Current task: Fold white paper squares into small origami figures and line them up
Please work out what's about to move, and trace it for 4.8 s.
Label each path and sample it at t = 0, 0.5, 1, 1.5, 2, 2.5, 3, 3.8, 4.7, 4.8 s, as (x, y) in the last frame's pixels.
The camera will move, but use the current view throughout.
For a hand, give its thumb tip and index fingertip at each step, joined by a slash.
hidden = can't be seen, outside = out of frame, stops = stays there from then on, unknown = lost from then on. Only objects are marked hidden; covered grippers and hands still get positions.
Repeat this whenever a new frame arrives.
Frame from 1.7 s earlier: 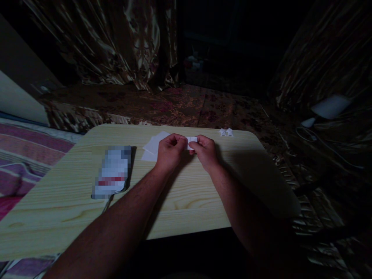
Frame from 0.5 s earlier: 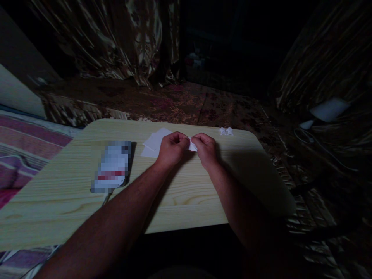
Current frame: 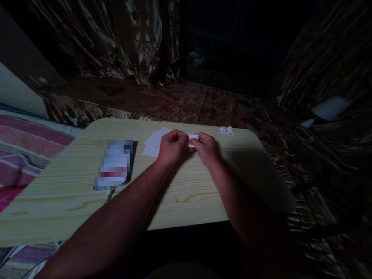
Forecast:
left hand: (187, 137)/(188, 139) (187, 139)/(187, 142) (185, 136)/(186, 138) (186, 136)/(186, 138) (186, 136)/(187, 138) (188, 137)/(188, 139) (190, 139)/(189, 140) (186, 139)/(185, 133) (186, 138)/(182, 132) (186, 138)/(182, 131)

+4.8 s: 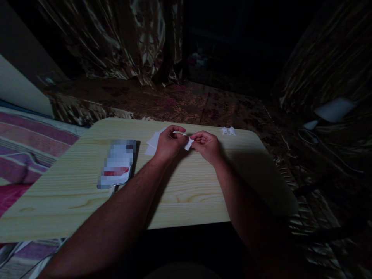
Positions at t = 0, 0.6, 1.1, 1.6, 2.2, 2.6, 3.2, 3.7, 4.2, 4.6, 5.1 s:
partly folded white origami paper: (189, 143) (187, 136) (187, 136) (188, 136) (187, 136) (188, 137) (188, 142) (187, 144) (187, 141) stops
left hand: (188, 138)/(185, 131) (191, 142)/(188, 134) (191, 140)/(189, 141) (192, 140)/(190, 141) (191, 141)/(190, 142) (192, 141)/(191, 143) (189, 135)/(191, 140) (189, 144)/(188, 144) stops

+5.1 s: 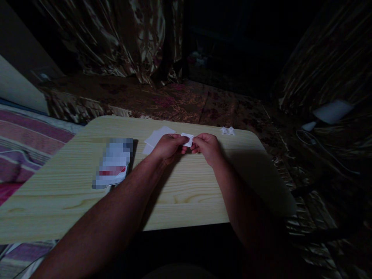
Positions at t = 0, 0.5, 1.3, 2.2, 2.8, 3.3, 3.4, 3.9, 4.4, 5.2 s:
partly folded white origami paper: (187, 140) (187, 140) (186, 138) (188, 137) (189, 135) (194, 133) (194, 133) (194, 133) (194, 135) (191, 133)

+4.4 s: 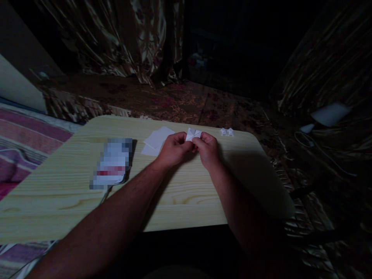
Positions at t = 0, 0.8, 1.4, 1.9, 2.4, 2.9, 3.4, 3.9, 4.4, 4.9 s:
partly folded white origami paper: (194, 136) (190, 134) (190, 134) (191, 135) (192, 136) (189, 135) (188, 148) (187, 151) (188, 154) (190, 156)
left hand: (194, 144)/(193, 145) (191, 141)/(190, 143) (193, 143)/(194, 144) (194, 143)/(194, 146) (193, 144)/(195, 146) (193, 142)/(192, 140) (191, 144)/(189, 141) (189, 147)/(189, 143) (189, 149)/(189, 145) (191, 153)/(191, 146)
right hand: (193, 139)/(192, 139) (192, 141)/(193, 143) (192, 141)/(192, 141) (192, 140)/(192, 140) (192, 138)/(192, 140) (194, 140)/(196, 136) (194, 147)/(195, 142) (194, 149)/(191, 144) (194, 152)/(192, 147) (194, 149)/(194, 147)

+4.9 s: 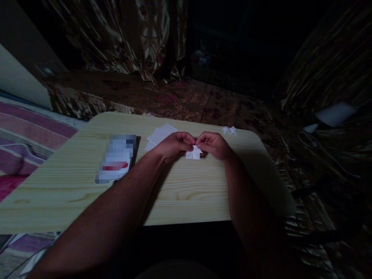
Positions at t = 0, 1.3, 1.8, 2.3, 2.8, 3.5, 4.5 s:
partly folded white origami paper: (194, 153) (194, 155) (193, 155) (193, 157) (195, 154) (195, 153) (191, 134)
left hand: (195, 150)/(194, 143) (195, 154)/(195, 144) (193, 154)/(196, 144) (194, 155)/(196, 145) (195, 153)/(196, 142) (196, 152)/(194, 142) (195, 137)/(189, 127)
right hand: (198, 146)/(197, 145) (200, 151)/(195, 145) (200, 153)/(196, 145) (198, 152)/(197, 150) (197, 148)/(197, 147) (196, 145)/(196, 146) (196, 136)/(199, 136)

